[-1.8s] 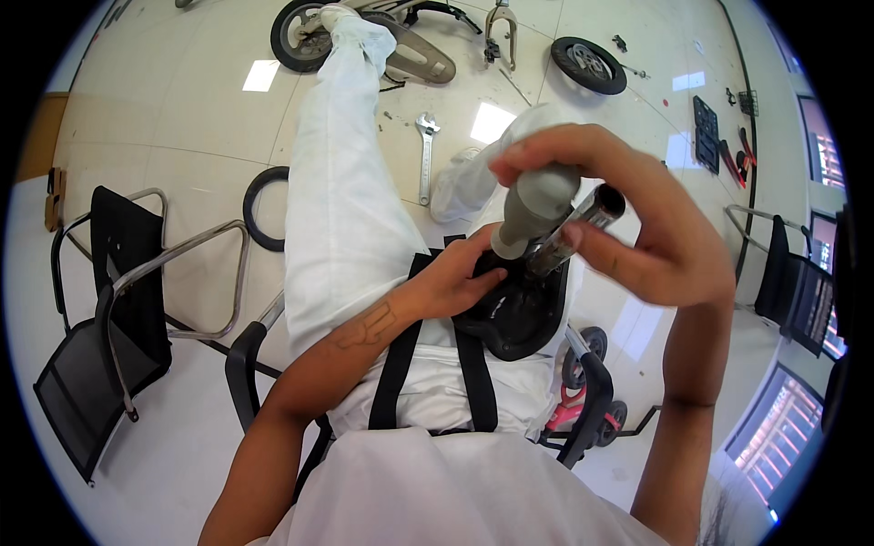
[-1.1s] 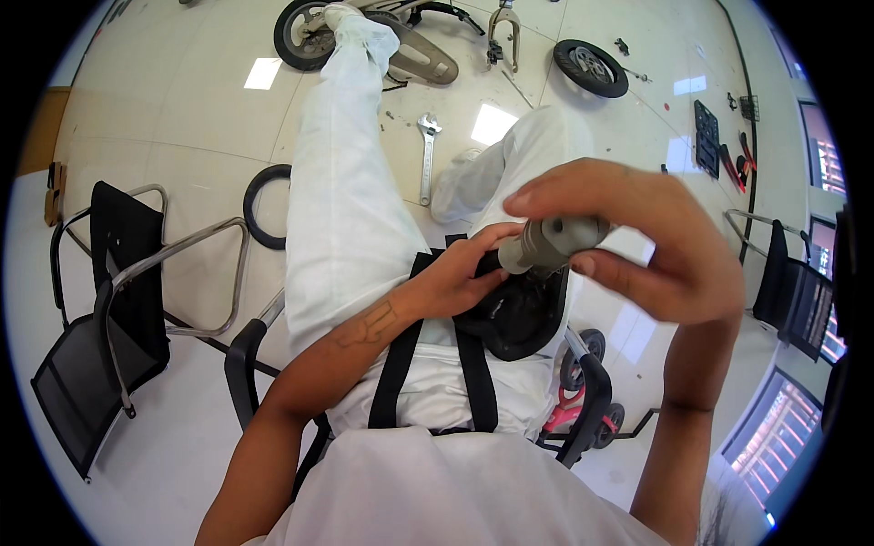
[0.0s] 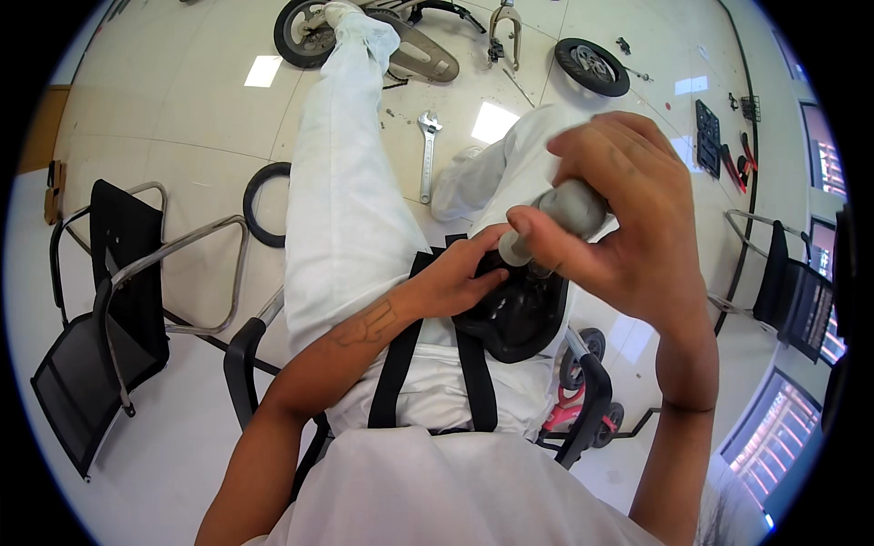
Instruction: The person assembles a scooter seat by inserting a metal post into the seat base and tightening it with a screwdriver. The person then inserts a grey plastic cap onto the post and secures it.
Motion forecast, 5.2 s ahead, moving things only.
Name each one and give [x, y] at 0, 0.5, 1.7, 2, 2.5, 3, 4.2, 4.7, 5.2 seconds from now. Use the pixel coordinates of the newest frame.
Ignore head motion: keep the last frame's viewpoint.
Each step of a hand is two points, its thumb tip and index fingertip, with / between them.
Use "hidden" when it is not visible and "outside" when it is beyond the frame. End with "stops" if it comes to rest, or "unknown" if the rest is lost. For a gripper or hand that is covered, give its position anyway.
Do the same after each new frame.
grey-handled screwdriver: [560, 218] [552, 213] [551, 216] [543, 233] [531, 228] [532, 227] [521, 217] [503, 249] [521, 226]
left hand: [502, 279]/[520, 234] [501, 278]/[521, 232] [513, 271]/[529, 242] [514, 272]/[535, 251] [515, 274]/[516, 226] [510, 268]/[530, 241] [500, 284]/[520, 231] [503, 285]/[525, 237] [501, 282]/[518, 238]
right hand: [535, 218]/[553, 171] [540, 247]/[568, 184] [529, 197]/[571, 181] [570, 256]/[536, 203] [505, 238]/[557, 210] [561, 247]/[515, 201] [539, 229]/[517, 181] [521, 286]/[471, 233] [498, 232]/[506, 185]

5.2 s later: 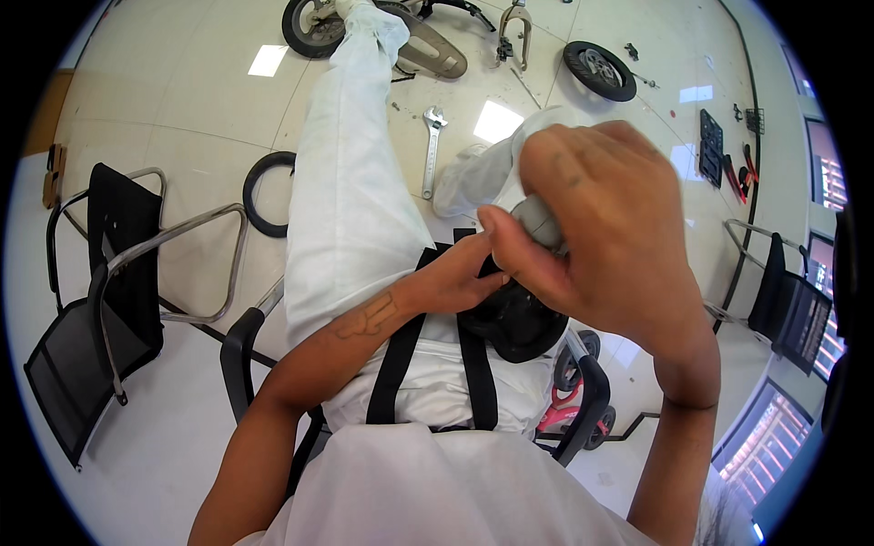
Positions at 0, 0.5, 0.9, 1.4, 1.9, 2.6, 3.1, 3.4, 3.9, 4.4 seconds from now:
grey-handled screwdriver: [537, 225] [524, 229] [532, 226] [514, 225] [523, 218] [508, 219] [513, 197] [526, 190] [499, 237] [514, 202]
right hand: [513, 230]/[524, 183] [541, 259]/[509, 207] [506, 237]/[498, 174] [513, 260]/[516, 197] [528, 241]/[493, 176] [516, 245]/[483, 192] [494, 223]/[501, 170] [502, 215]/[523, 165] [524, 248]/[470, 195] [513, 222]/[504, 167]

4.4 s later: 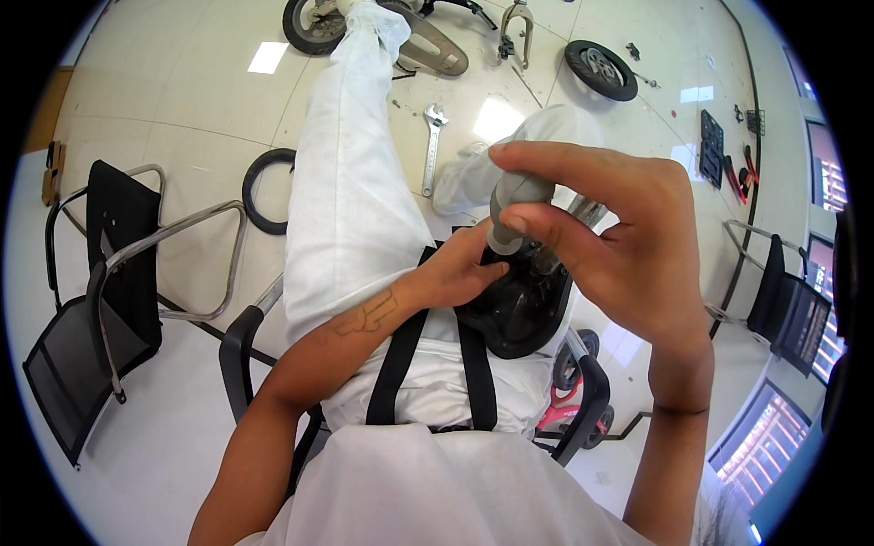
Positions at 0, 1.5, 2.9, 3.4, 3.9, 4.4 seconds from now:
right hand: [516, 222]/[507, 166] [501, 195]/[511, 147] [521, 224]/[539, 170] [515, 259]/[502, 163] [519, 233]/[511, 173] [501, 234]/[529, 184]

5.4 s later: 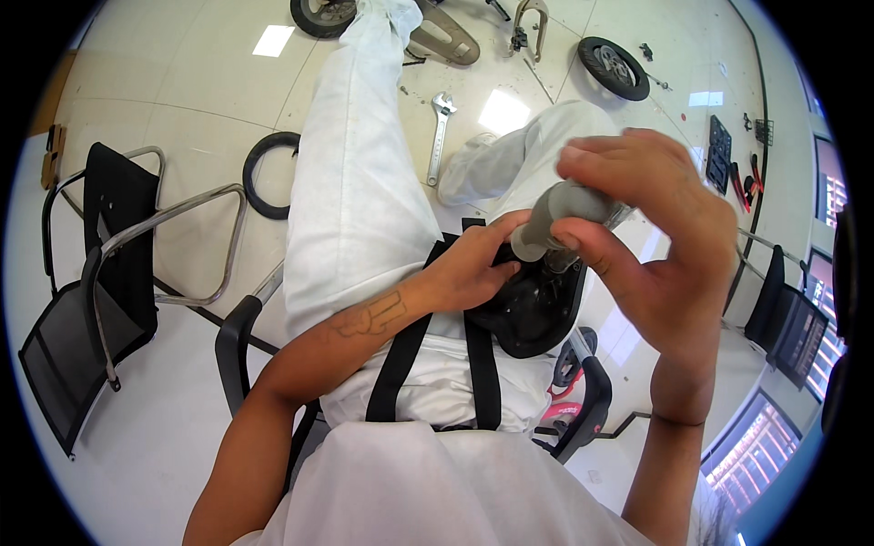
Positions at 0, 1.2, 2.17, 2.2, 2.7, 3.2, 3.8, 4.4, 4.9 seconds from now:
grey-handled screwdriver: [556, 216] [561, 231] [582, 219] [577, 220] [568, 213] [563, 215] [544, 250] [534, 226] [520, 229]
left hand: [513, 268]/[536, 212] [514, 270]/[539, 216] [513, 268]/[546, 221] [513, 269]/[545, 224] [519, 268]/[543, 239] [519, 268]/[542, 237] [520, 266]/[550, 229] [521, 265]/[540, 236] [519, 270]/[534, 244]
right hand: [554, 240]/[585, 177] [550, 253]/[596, 199] [620, 203]/[598, 134] [619, 203]/[597, 134] [608, 203]/[592, 135] [595, 209]/[584, 140] [572, 288]/[542, 207] [591, 230]/[522, 177] [543, 236]/[516, 192]

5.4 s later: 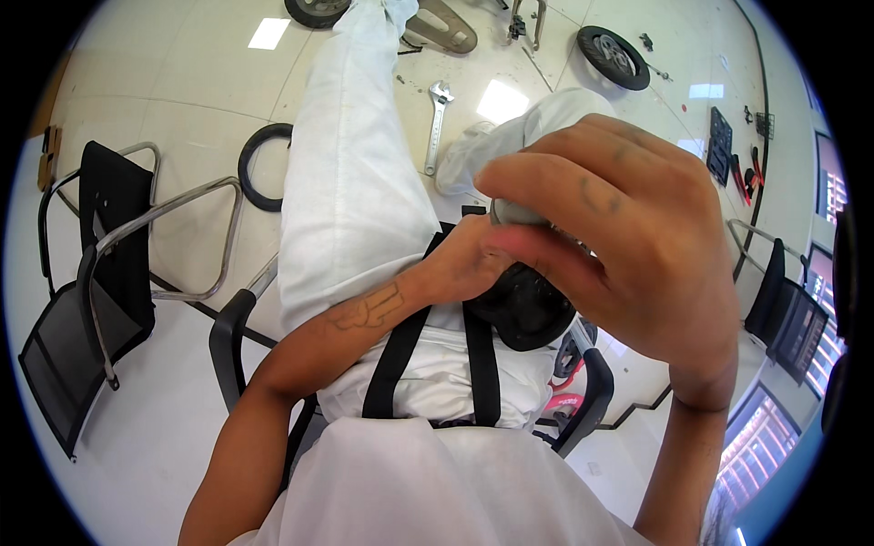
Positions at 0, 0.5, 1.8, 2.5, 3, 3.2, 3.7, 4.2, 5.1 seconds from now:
grey-handled screwdriver: [512, 213] [558, 209] hidden hidden hidden hidden [641, 290] [658, 278] [698, 269]
black seat with metal post: [524, 302] [524, 301] [546, 278] hidden hidden hidden [540, 268] [595, 327] [529, 295]
left hand: [521, 252]/[529, 244] [520, 259]/[544, 226] [224, 45]/[226, 39] [135, 197]/[131, 212] [122, 220]/[124, 235] [122, 228]/[125, 237] [72, 142]/[73, 136] [576, 199]/[581, 206] [549, 194]/[557, 195]
right hand: [516, 247]/[514, 187] [511, 229]/[532, 186] [646, 201]/[651, 168] [645, 251]/[642, 231] [643, 213]/[644, 181] [636, 212]/[637, 176] [594, 315]/[593, 245] [612, 288]/[600, 220] [787, 306]/[759, 301]

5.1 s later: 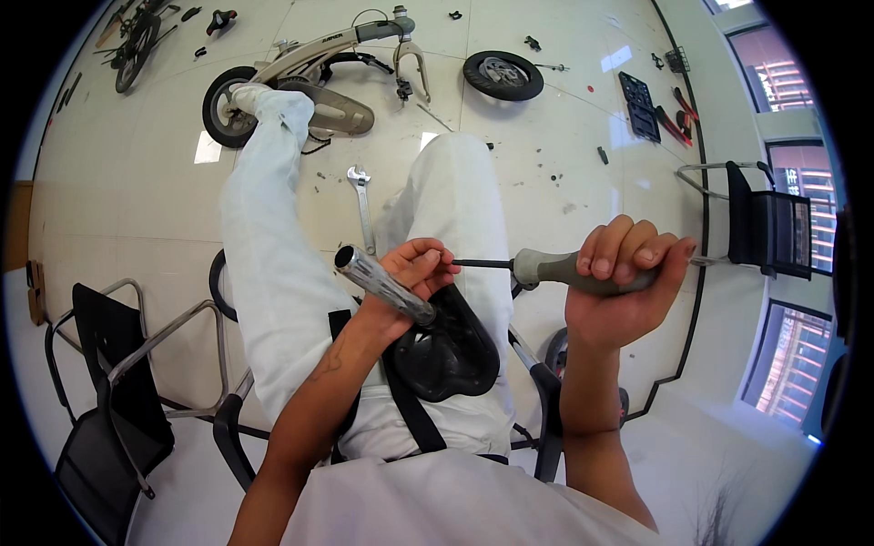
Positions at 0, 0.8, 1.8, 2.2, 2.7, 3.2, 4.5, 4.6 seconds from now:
grey-handled screwdriver: [557, 269] [547, 260] [548, 262] [559, 269] [519, 271] [507, 271] [502, 223] [533, 234]
left hand: [430, 252]/[440, 249] [436, 255]/[443, 254] [445, 259]/[457, 256] [432, 248]/[426, 223] [449, 257]/[431, 223] [453, 257]/[440, 225] [454, 282]/[478, 244] [460, 285]/[467, 227]
right hand: [694, 249]/[644, 265] [689, 248]/[636, 260] [670, 245]/[641, 237] [674, 230]/[646, 233] [554, 206]/[549, 224] [519, 214]/[525, 227] [480, 237]/[510, 174] [533, 238]/[554, 175]

